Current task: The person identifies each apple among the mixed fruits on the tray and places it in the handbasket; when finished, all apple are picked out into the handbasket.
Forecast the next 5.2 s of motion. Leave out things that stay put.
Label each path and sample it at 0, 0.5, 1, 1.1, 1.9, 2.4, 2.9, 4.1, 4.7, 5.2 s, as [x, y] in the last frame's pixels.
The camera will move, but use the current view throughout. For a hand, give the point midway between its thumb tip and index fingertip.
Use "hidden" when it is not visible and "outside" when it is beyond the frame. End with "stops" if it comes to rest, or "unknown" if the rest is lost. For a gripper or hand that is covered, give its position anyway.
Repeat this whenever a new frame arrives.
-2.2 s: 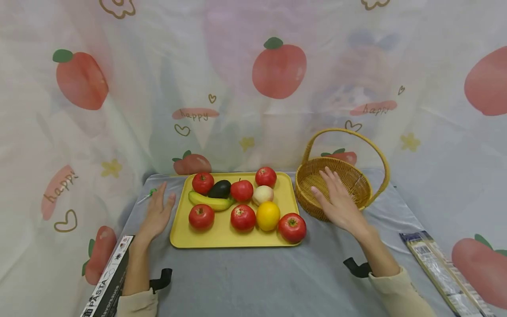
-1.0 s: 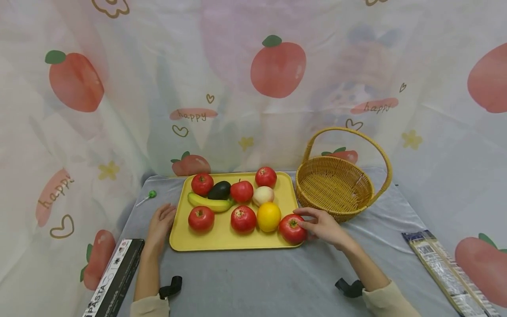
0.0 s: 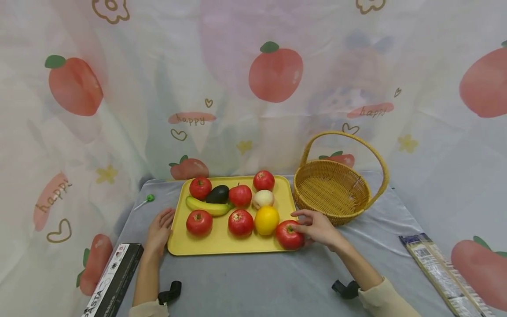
red apple: [290, 235] [294, 230] [300, 214] [302, 212] [306, 192] [308, 182] stops
right hand: [300, 221] [304, 215] [313, 201] [315, 198] [320, 180] [322, 171] [320, 169] [324, 173] [327, 168] [326, 160]

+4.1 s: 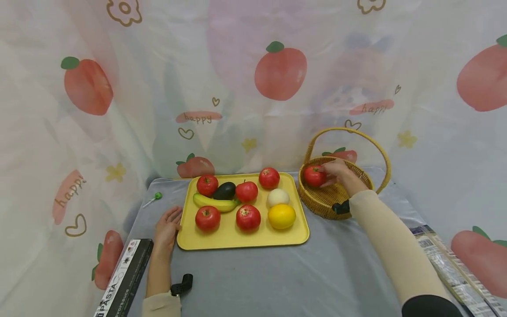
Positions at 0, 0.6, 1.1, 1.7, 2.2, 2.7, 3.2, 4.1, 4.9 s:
red apple: [248, 218] [248, 218] [248, 218] [248, 218] [248, 218] [248, 218] [248, 218] [244, 223] [237, 221]
right hand: [327, 169] [331, 164] [330, 156] [309, 164] [286, 179] [272, 189] [264, 198] [253, 218] [251, 209]

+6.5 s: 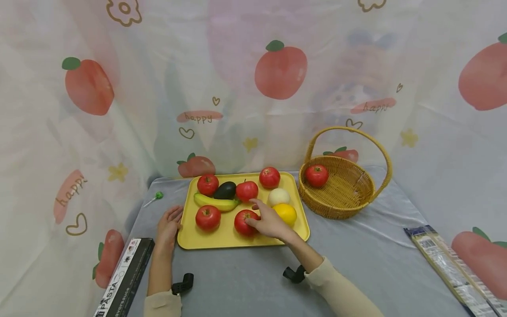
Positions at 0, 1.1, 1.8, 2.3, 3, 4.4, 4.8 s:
red apple: [246, 223] [256, 215] [273, 200] [288, 190] [310, 181] stops
right hand: [257, 211] [265, 201] [282, 187] [298, 178] [318, 170] [327, 173] [326, 173]

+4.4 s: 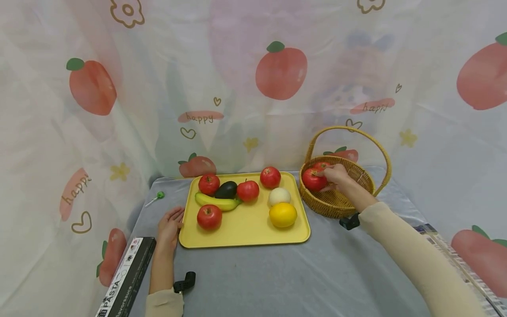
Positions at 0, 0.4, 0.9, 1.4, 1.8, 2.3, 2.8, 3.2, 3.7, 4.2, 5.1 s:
right hand: [328, 172] [326, 173] [331, 178] [332, 172] [322, 164] [300, 166] [278, 170] [267, 176] [260, 179] [261, 184] [261, 187]

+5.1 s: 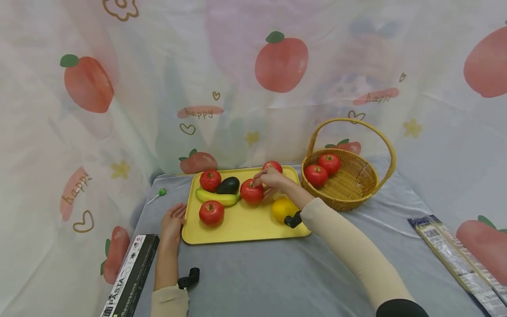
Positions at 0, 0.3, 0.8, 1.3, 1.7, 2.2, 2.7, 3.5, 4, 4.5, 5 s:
red apple: [252, 191] [254, 187] [261, 182] [273, 176] [286, 174] [300, 174] [314, 176] [324, 180] [323, 179] [318, 177] [317, 178]
right hand: [262, 182] [264, 179] [271, 174] [283, 169] [296, 167] [312, 165] [324, 168] [335, 171] [332, 172] stops

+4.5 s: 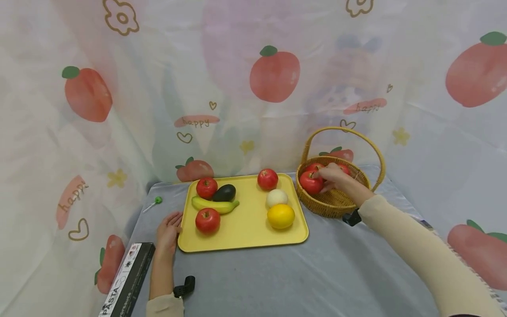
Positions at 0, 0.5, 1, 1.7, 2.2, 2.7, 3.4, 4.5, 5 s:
right hand: [324, 176] [324, 177] [326, 178] [319, 171] [301, 174] [284, 182] [271, 188] [256, 198] [251, 198]

